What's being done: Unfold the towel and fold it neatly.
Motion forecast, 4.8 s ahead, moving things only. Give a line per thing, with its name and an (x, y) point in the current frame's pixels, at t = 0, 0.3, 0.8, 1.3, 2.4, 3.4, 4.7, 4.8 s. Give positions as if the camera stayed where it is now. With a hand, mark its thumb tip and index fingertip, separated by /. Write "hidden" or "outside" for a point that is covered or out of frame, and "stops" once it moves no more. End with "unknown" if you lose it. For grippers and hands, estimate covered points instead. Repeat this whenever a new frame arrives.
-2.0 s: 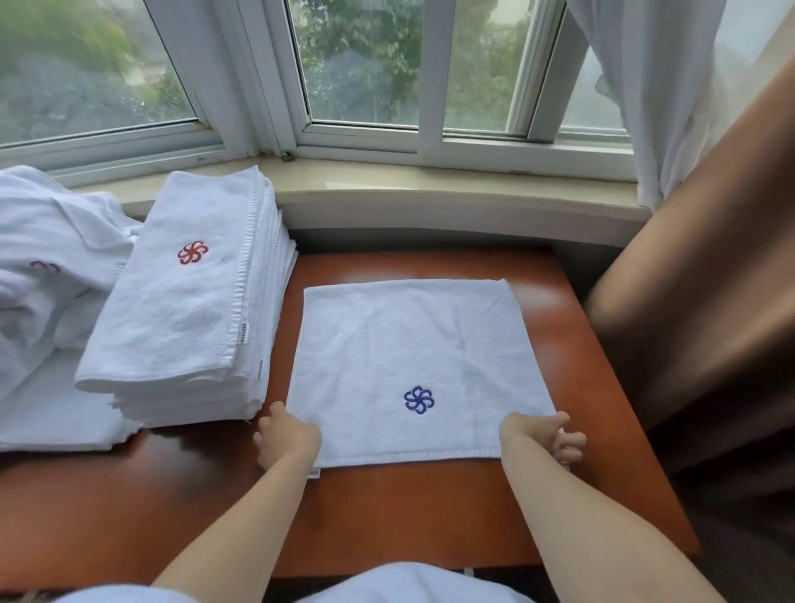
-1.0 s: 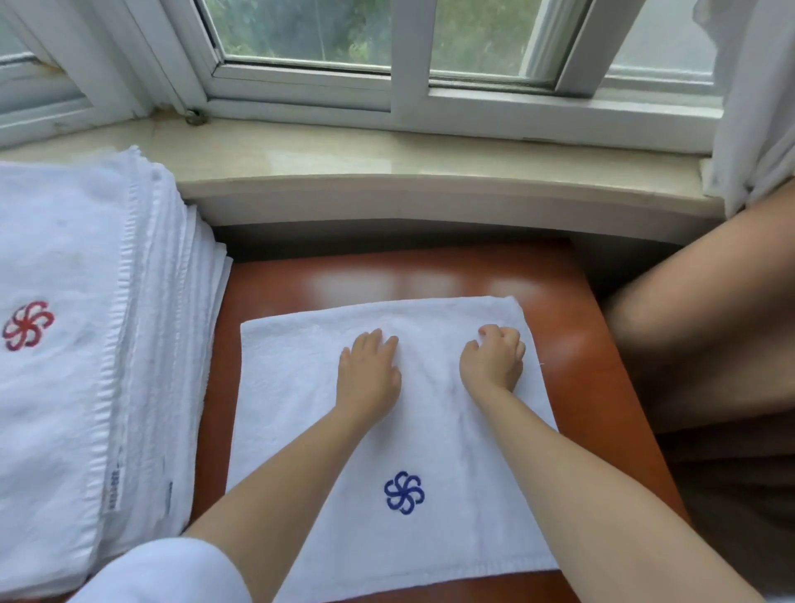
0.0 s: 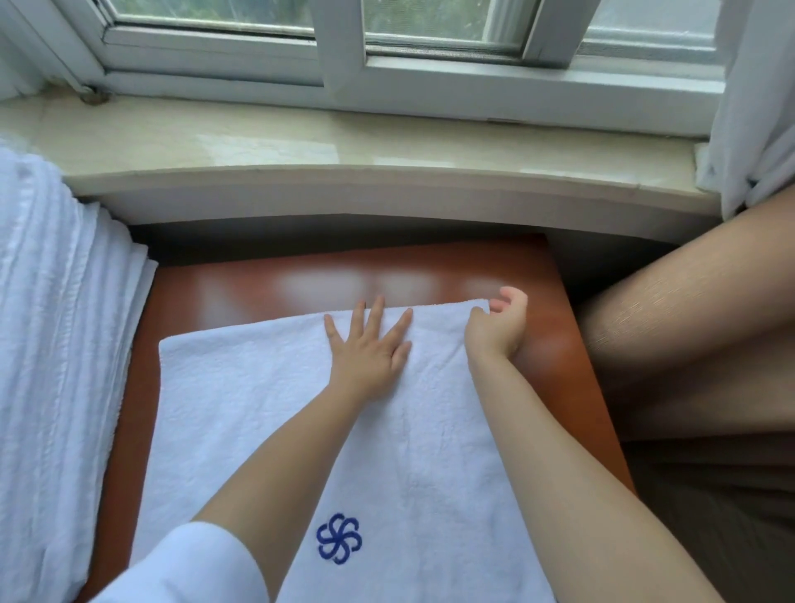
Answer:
white towel with blue flower: (354, 466) (354, 466) (339, 471) (339, 472) outside (329, 406) (335, 515) (334, 517)
left hand: (406, 338)/(408, 306) (372, 360)/(369, 330) (235, 440)/(241, 409) (193, 447)/(179, 446) unknown
right hand: (483, 315)/(501, 289) (435, 344)/(446, 317) (470, 401)/(494, 387) (482, 422)/(487, 414) (633, 482)/(659, 455) (331, 456)/(340, 437) (388, 587)/(398, 558) (391, 579)/(402, 545)

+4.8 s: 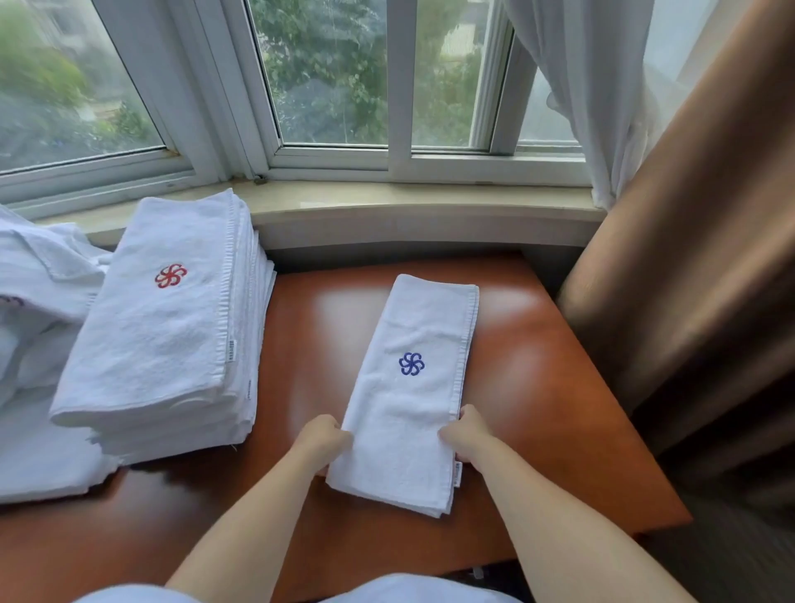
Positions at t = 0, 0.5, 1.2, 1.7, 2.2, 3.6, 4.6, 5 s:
white towel with blue flower: (409, 385) (407, 395) (407, 405) (405, 393) (367, 359) (196, 307) (180, 292) (152, 281)
left hand: (345, 437)/(343, 441) (354, 424)/(355, 426) (384, 325)/(384, 327) (375, 324)/(378, 324) (322, 280)/(328, 277) (116, 222)/(127, 216) (125, 298)/(118, 286) (91, 338)/(108, 316)
right hand: (448, 430)/(451, 418) (447, 408)/(451, 399) (449, 321)/(442, 321) (431, 321)/(436, 320) (398, 283)/(390, 278) (210, 211)/(215, 207) (201, 268)/(223, 246) (176, 311)/(201, 284)

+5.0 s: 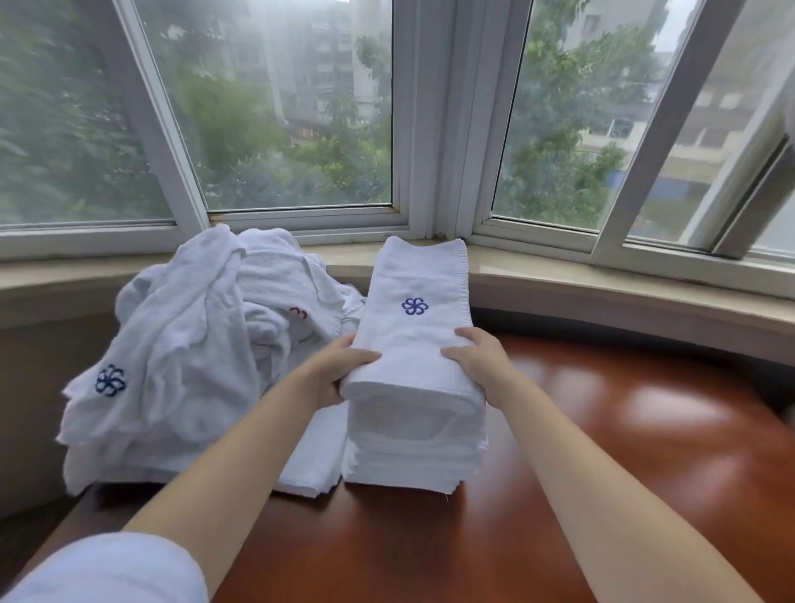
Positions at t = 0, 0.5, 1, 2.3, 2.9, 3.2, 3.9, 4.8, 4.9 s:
white towel with blue flower: (168, 348) (168, 348) (168, 348) (168, 348) (168, 348) (168, 348) (212, 337) (306, 343) (320, 354)
left hand: (382, 362)/(387, 345) (387, 403)/(368, 379) (368, 345)/(374, 329) (393, 317)/(391, 295) (308, 325)/(316, 316) (257, 292)/(269, 277) (229, 253)/(247, 238) (274, 283)/(303, 308) (276, 328)/(300, 345)
right hand: (440, 353)/(452, 331) (446, 387)/(469, 359) (438, 342)/(438, 331) (434, 324)/(440, 302) (394, 315)/(396, 305) (336, 311)/(341, 300) (287, 277)/(276, 283) (313, 283)/(297, 287) (333, 283)/(317, 283)

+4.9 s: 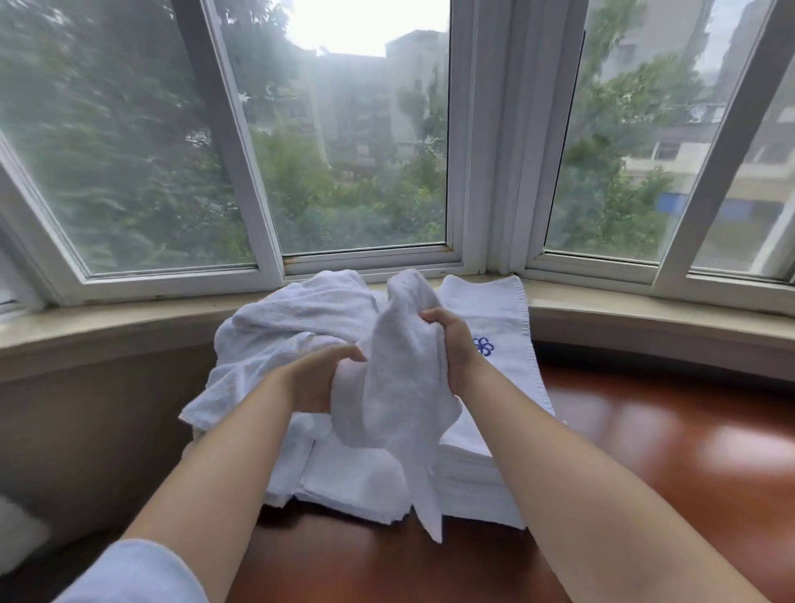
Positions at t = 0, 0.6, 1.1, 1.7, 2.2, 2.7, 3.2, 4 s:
white towel with blue flower: (400, 385) (450, 353) (572, 356) (700, 449) (672, 483) (683, 532) (715, 578) outside
left hand: (366, 361)/(383, 378) (436, 272)/(437, 274) (578, 287)/(583, 290) (691, 361)/(690, 362) (694, 503)/(696, 519) (638, 537)/(622, 538) (677, 534)/(664, 530) (648, 284)/(620, 277)
right hand: (415, 321)/(401, 322) (490, 273)/(463, 283) (614, 313)/(592, 321) (722, 394)/(717, 418) (685, 452)/(681, 482) outside (772, 510)/(763, 508) outside

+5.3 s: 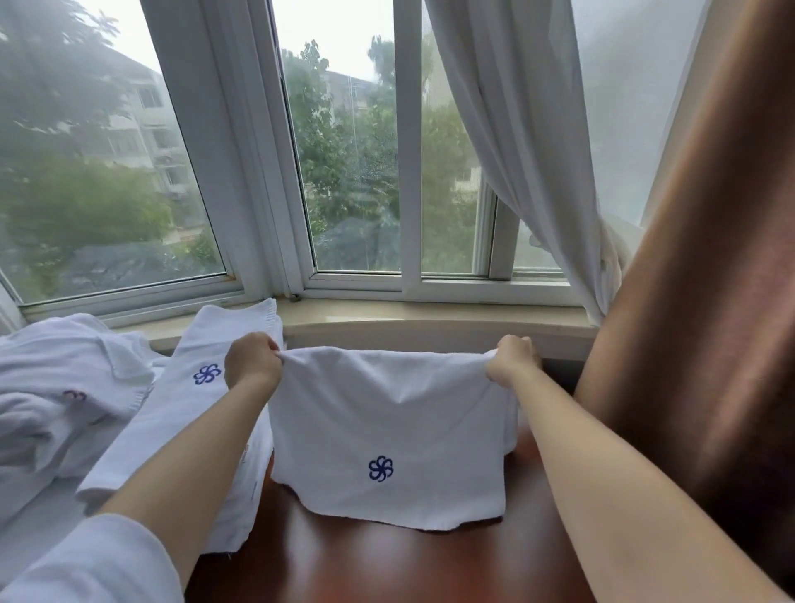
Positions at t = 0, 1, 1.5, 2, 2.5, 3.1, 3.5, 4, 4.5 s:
white towel with blue flower: (393, 429) (390, 329) (406, 466) (399, 487) (405, 489) (401, 492) (392, 493) (394, 496) (398, 496)
left hand: (267, 355)/(274, 350) (284, 306)/(294, 299) (332, 517)/(311, 522) (296, 539)/(280, 533) (328, 454)/(317, 461) (322, 427)/(326, 424) (341, 439)/(341, 453) (294, 419)/(287, 426) (329, 421)/(313, 429)
right hand: (499, 358)/(503, 352) (504, 303)/(492, 290) (495, 511)/(499, 508) (507, 503)/(514, 500) (488, 451)/(497, 441) (469, 413)/(478, 403) (426, 417)/(426, 428) (469, 387)/(467, 398) (457, 389)/(460, 396)

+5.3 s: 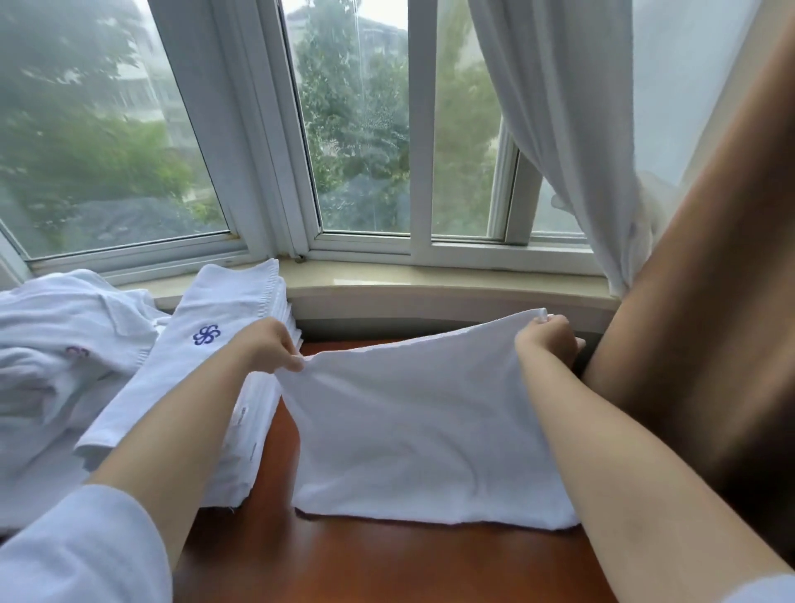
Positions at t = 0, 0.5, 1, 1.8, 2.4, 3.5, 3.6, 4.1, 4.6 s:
white towel with blue flower: (429, 429) (444, 454) (437, 458) (418, 452) (416, 400) (407, 358) (401, 337) (398, 318) (412, 398)
left hand: (302, 368)/(290, 367) (318, 428)/(323, 425) (315, 463)/(317, 462) (306, 409)/(313, 405) (287, 343)/(249, 344) (266, 264)/(276, 260) (263, 248)/(275, 254) (251, 248)/(256, 260) (281, 296)/(296, 297)
right hand: (551, 319)/(548, 322) (544, 361)/(540, 366) (531, 394)/(528, 400) (510, 376)/(512, 385) (581, 294)/(578, 296) (560, 284)/(563, 270) (559, 272)/(558, 259) (585, 246)/(583, 243) (558, 293)/(554, 293)

